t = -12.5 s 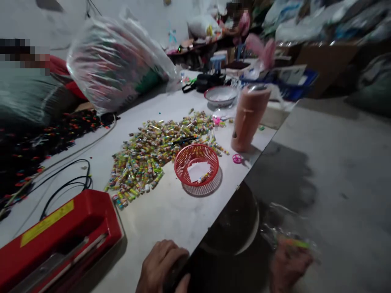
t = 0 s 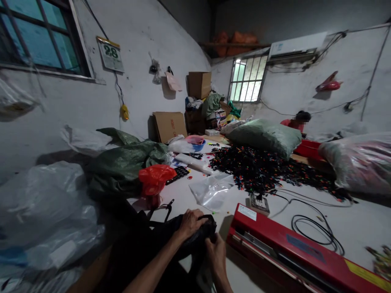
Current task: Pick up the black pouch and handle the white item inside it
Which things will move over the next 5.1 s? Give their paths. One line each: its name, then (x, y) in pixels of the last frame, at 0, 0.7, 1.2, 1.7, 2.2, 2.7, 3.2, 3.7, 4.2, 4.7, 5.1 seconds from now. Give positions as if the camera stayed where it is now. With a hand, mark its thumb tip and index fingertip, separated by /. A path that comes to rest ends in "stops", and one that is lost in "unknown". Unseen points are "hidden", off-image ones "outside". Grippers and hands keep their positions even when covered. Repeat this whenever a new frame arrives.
black mesh pouch: (192, 233) (194, 234) (199, 239) (198, 235) (198, 234) (198, 238) (202, 243) (202, 242) (200, 241) (203, 242) (205, 243)
white power bank: hidden hidden hidden hidden hidden (200, 240) (197, 251) (197, 257) (198, 247) (198, 248) (197, 251)
left hand: (207, 218)/(202, 222) (215, 231)/(209, 229) (217, 229)/(212, 229) (219, 229)/(213, 230) (205, 239)/(203, 224) (196, 233)/(199, 229) (195, 241)/(200, 235) (195, 245)/(202, 234) (199, 238)/(202, 226) (200, 238)/(202, 230) (199, 240)/(201, 232)
right hand: (208, 238)/(208, 239) (205, 245)/(203, 243) (211, 252)/(208, 252) (204, 257)/(201, 255) (222, 239)/(218, 245) (213, 248)/(215, 258) (209, 265)/(209, 272) (209, 267)/(205, 268) (213, 252)/(207, 246) (210, 255)/(206, 249) (210, 260)/(205, 254)

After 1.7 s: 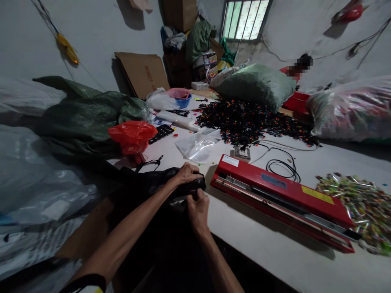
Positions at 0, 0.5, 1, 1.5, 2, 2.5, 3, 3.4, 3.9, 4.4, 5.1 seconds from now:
black mesh pouch: (180, 184) (179, 183) (181, 186) (184, 190) (185, 189) (183, 188) (186, 188) (188, 189) (192, 188) (192, 187) (179, 181)
white power bank: hidden hidden (185, 186) (183, 194) (183, 198) (184, 192) (184, 192) (183, 194) (183, 195) (184, 195) hidden
left hand: (203, 177)/(197, 178) (189, 186)/(187, 174) (181, 181)/(185, 178) (180, 188)/(185, 183) (180, 191)/(187, 182) (184, 185)/(187, 176) (184, 185)/(188, 179) (184, 186)/(186, 180) (184, 187)/(188, 181) (184, 187)/(189, 183) (185, 189)/(192, 184)
right hand: (188, 198)/(186, 197) (204, 184)/(201, 189) (197, 191)/(198, 197) (193, 202)/(193, 206) (193, 204)/(190, 204) (196, 193)/(192, 190) (195, 196)/(191, 192) (194, 199)/(190, 196) (193, 209)/(187, 205) (193, 203)/(190, 199) (185, 201)/(182, 199)

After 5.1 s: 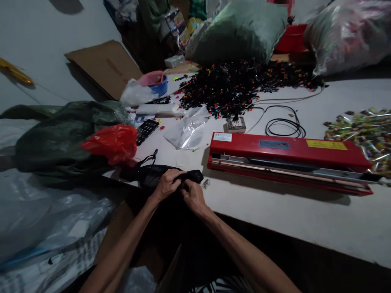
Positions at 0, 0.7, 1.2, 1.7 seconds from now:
black mesh pouch: (166, 177) (167, 183) (159, 204) (159, 204)
left hand: (181, 180)/(188, 173) (162, 192)/(175, 173) (174, 243)/(188, 220) outside
right hand: (185, 190)/(182, 190) (182, 191)/(183, 193) (229, 241)/(217, 217) (314, 263)/(314, 269)

